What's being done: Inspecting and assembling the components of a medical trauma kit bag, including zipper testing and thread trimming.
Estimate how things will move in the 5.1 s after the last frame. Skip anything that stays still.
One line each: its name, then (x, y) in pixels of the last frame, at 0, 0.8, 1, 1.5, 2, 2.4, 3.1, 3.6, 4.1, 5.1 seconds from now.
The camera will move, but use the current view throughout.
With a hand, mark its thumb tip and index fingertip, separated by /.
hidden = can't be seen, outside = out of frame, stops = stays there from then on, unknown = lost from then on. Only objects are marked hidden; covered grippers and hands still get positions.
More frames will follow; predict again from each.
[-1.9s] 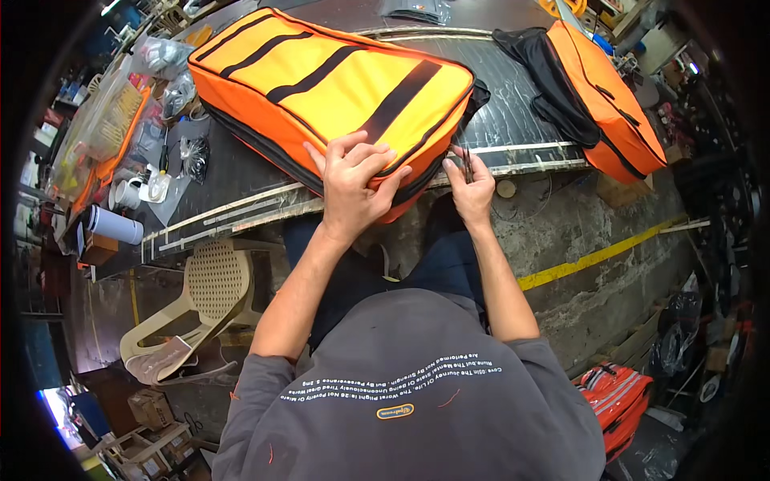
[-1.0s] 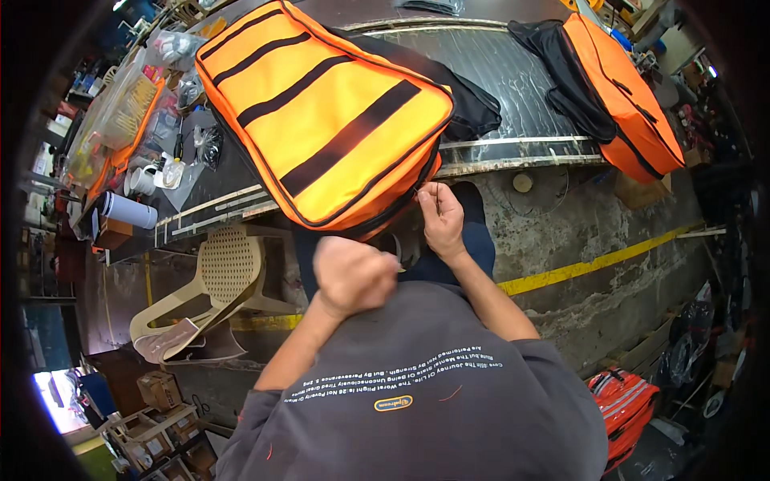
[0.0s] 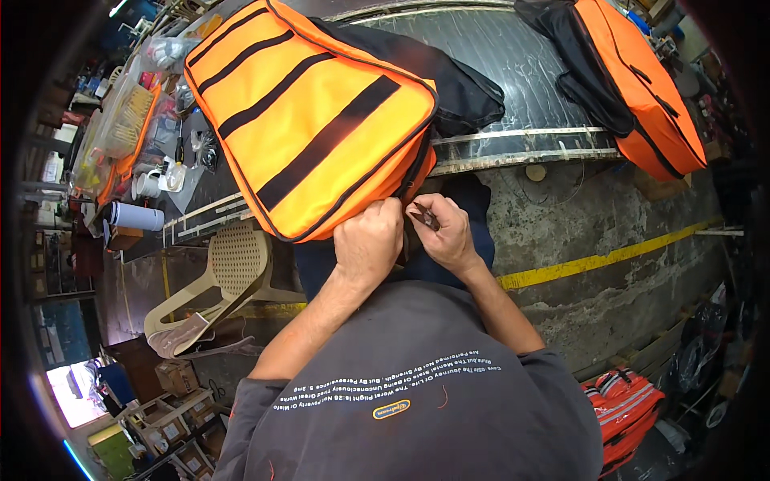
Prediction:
orange trauma kit bag with black stripes: (315, 123) (319, 122) (318, 123) (318, 123) (319, 124) (319, 123) (318, 124) (322, 115) (338, 109) (331, 71)
small metal thread snips: (423, 216) (414, 212) (414, 211) (413, 212) (424, 198) (426, 195) (409, 194) (452, 106) hidden (429, 149)
left hand: (397, 211)/(393, 203) (393, 210)/(393, 207) (395, 212)/(394, 208) (393, 213)/(394, 208) (395, 212)/(393, 208) (394, 212)/(392, 208) (399, 212)/(399, 209) (347, 213)/(321, 194) (473, 201)/(430, 226) (371, 148)/(367, 147)
right hand: (410, 216)/(415, 203) (406, 213)/(414, 204) (405, 211)/(414, 202) (410, 211)/(418, 204) (414, 205)/(416, 191) (416, 203)/(415, 191) (409, 189)/(409, 184) (428, 101)/(428, 101) (483, 145)/(468, 128) (402, 149)/(411, 148)

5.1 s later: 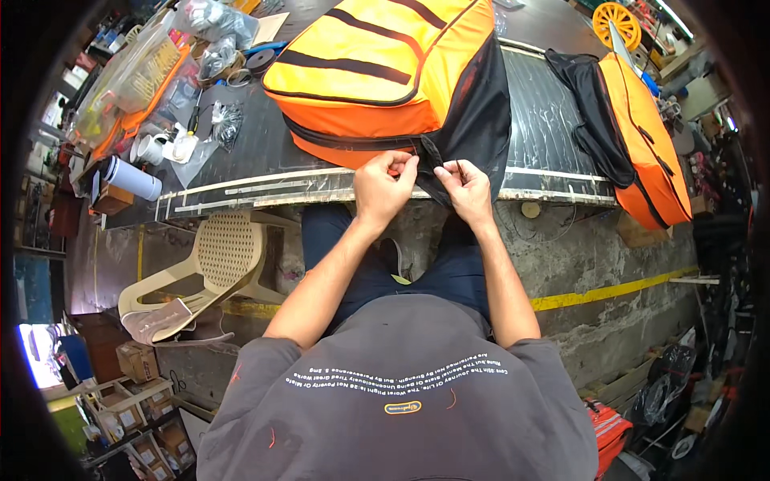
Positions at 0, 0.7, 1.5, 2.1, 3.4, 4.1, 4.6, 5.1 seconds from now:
orange trauma kit bag with black stripes: (387, 78) (388, 80) (389, 78) (392, 77) (391, 73) (415, 68) (448, 66) (451, 78)
small metal thread snips: (460, 173) (446, 150) (434, 121) (446, 111) (461, 128) (539, 160) (543, 133) (531, 155)
left hand: (411, 161)/(405, 159) (396, 153)/(393, 155) (405, 140)/(398, 130) (406, 144)/(405, 135) (415, 143)/(410, 137) (410, 90)/(384, 78) (484, 79)/(454, 82) (492, 124)/(474, 127)
right hand: (436, 168)/(442, 168) (450, 156)/(455, 149) (416, 125)/(428, 117) (418, 121)/(448, 115) (450, 122)/(456, 120) (519, 147)/(528, 140) (528, 119)/(538, 118) (514, 147)/(519, 146)

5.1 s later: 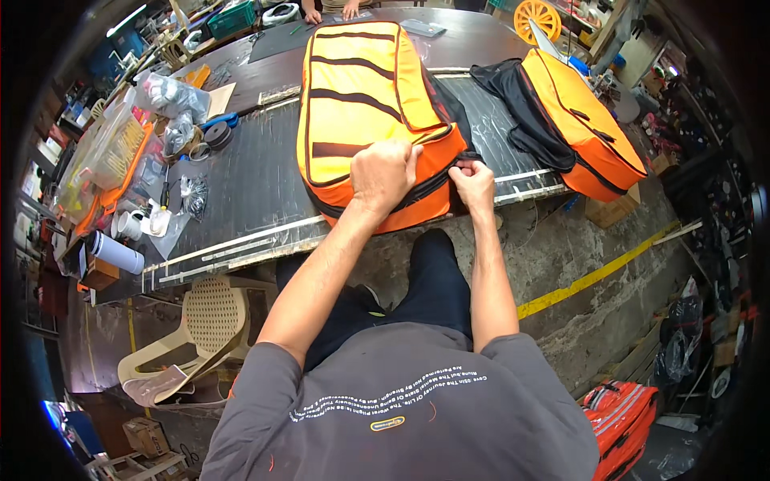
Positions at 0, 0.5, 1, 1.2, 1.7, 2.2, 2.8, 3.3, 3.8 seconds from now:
orange trauma kit bag with black stripes: (375, 120) (371, 115) (378, 121) (376, 120) (386, 124) (380, 122) (407, 146) (406, 142) (389, 139)
small metal thread snips: (467, 170) (457, 185) (445, 203) (433, 212) (477, 214) (475, 226) (474, 242) hidden hidden
left hand: (415, 151)/(400, 158) (417, 147)/(400, 157) (354, 191)/(345, 171) (364, 185)/(355, 178) (424, 191)/(415, 188) (442, 186)/(431, 186) (401, 246)/(389, 240) (420, 240)/(397, 239) (390, 231)/(359, 203)
right hand: (449, 167)/(455, 164) (413, 201)/(409, 201) (426, 196)/(432, 191) (415, 205)/(418, 203) (453, 209)/(458, 208) (390, 236)/(389, 218) (456, 233)/(458, 233) (435, 237)/(452, 211) (389, 203)/(423, 199)

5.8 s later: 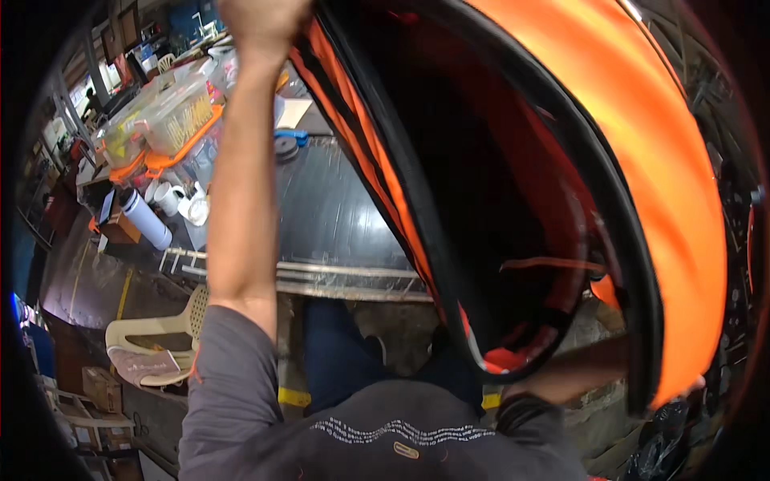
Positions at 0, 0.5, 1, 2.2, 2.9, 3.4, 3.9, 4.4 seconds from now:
orange trauma kit bag with black stripes: (517, 180) (487, 135) (493, 132) (632, 269) (596, 249) (517, 195) (488, 188) (508, 298)
left hand: outside outside outside (702, 68)/(677, 32) (625, 16)/outside unknown
right hand: (596, 315)/(594, 332) (520, 150)/(559, 130) (593, 128)/(608, 119) outside (526, 51)/(502, 57) (530, 12)/(512, 15) (489, 50)/(488, 46) (683, 377)/(701, 381)

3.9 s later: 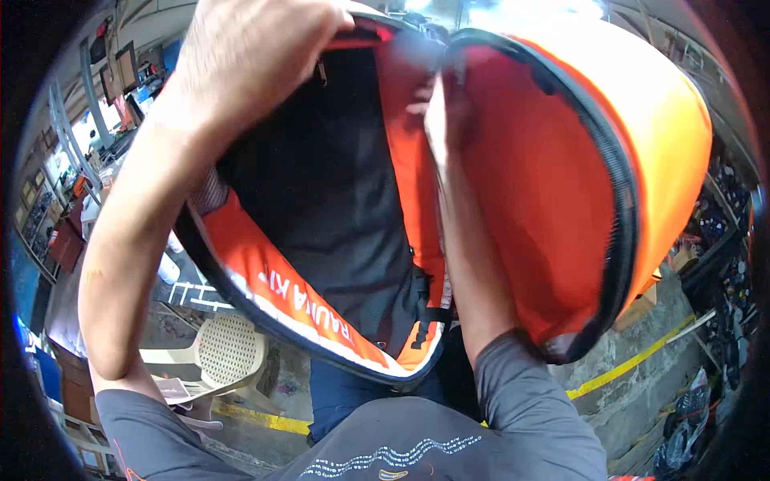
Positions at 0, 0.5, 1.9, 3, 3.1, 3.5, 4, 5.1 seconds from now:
orange trauma kit bag with black stripes: (439, 192) (461, 280) (396, 294) (383, 294) stops
small metal thread snips: hidden hidden (501, 339) (501, 352) (473, 364) (427, 378) (428, 375) (423, 357)
left hand: (348, 17)/(326, 7) (311, 54)/(300, 47) (399, 368)/(396, 351) (414, 355)/(411, 360) (414, 357)/(410, 362) (414, 359)/(411, 363) (411, 349)/(409, 354) (396, 364)/(393, 359)
right hand: (433, 77)/(436, 73) (691, 345)/(713, 343) (430, 349)/(426, 337) (509, 345)/(504, 337) (482, 354)/(478, 351) (429, 374)/(439, 375) (426, 368)/(435, 370) (421, 349)/(426, 342)

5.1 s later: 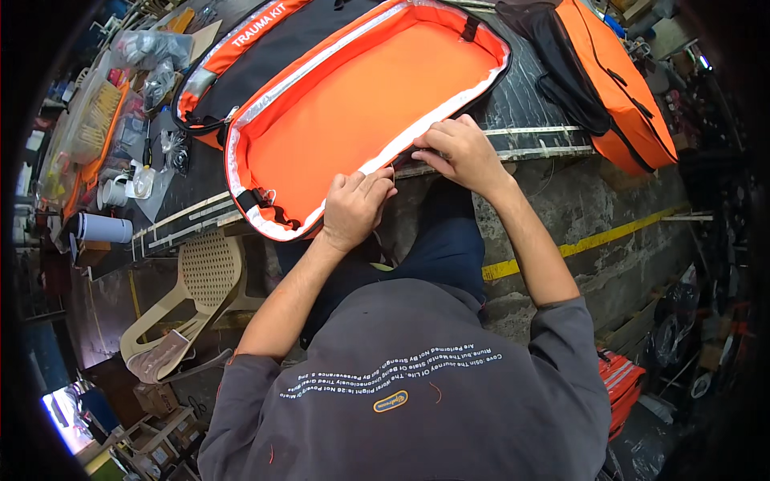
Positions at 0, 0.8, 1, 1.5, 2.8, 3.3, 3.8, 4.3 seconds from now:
small metal thread snips: (421, 149) (411, 150) (413, 149) (412, 147) (461, 146) (426, 170) (428, 171) (434, 178)
left hand: (392, 189)/(385, 182) (389, 184)/(384, 181) (389, 183)/(384, 180) (389, 183)/(381, 179) (402, 206)/(390, 208) (392, 178)/(389, 171) (398, 170)/(396, 161) (384, 150)/(379, 148)
right hand: (419, 157)/(424, 146) (410, 160)/(415, 149) (411, 159)/(415, 148) (411, 159)/(411, 148) (440, 146)/(447, 154) (404, 170)/(403, 178) (406, 170)/(403, 173) (409, 174)/(406, 177)

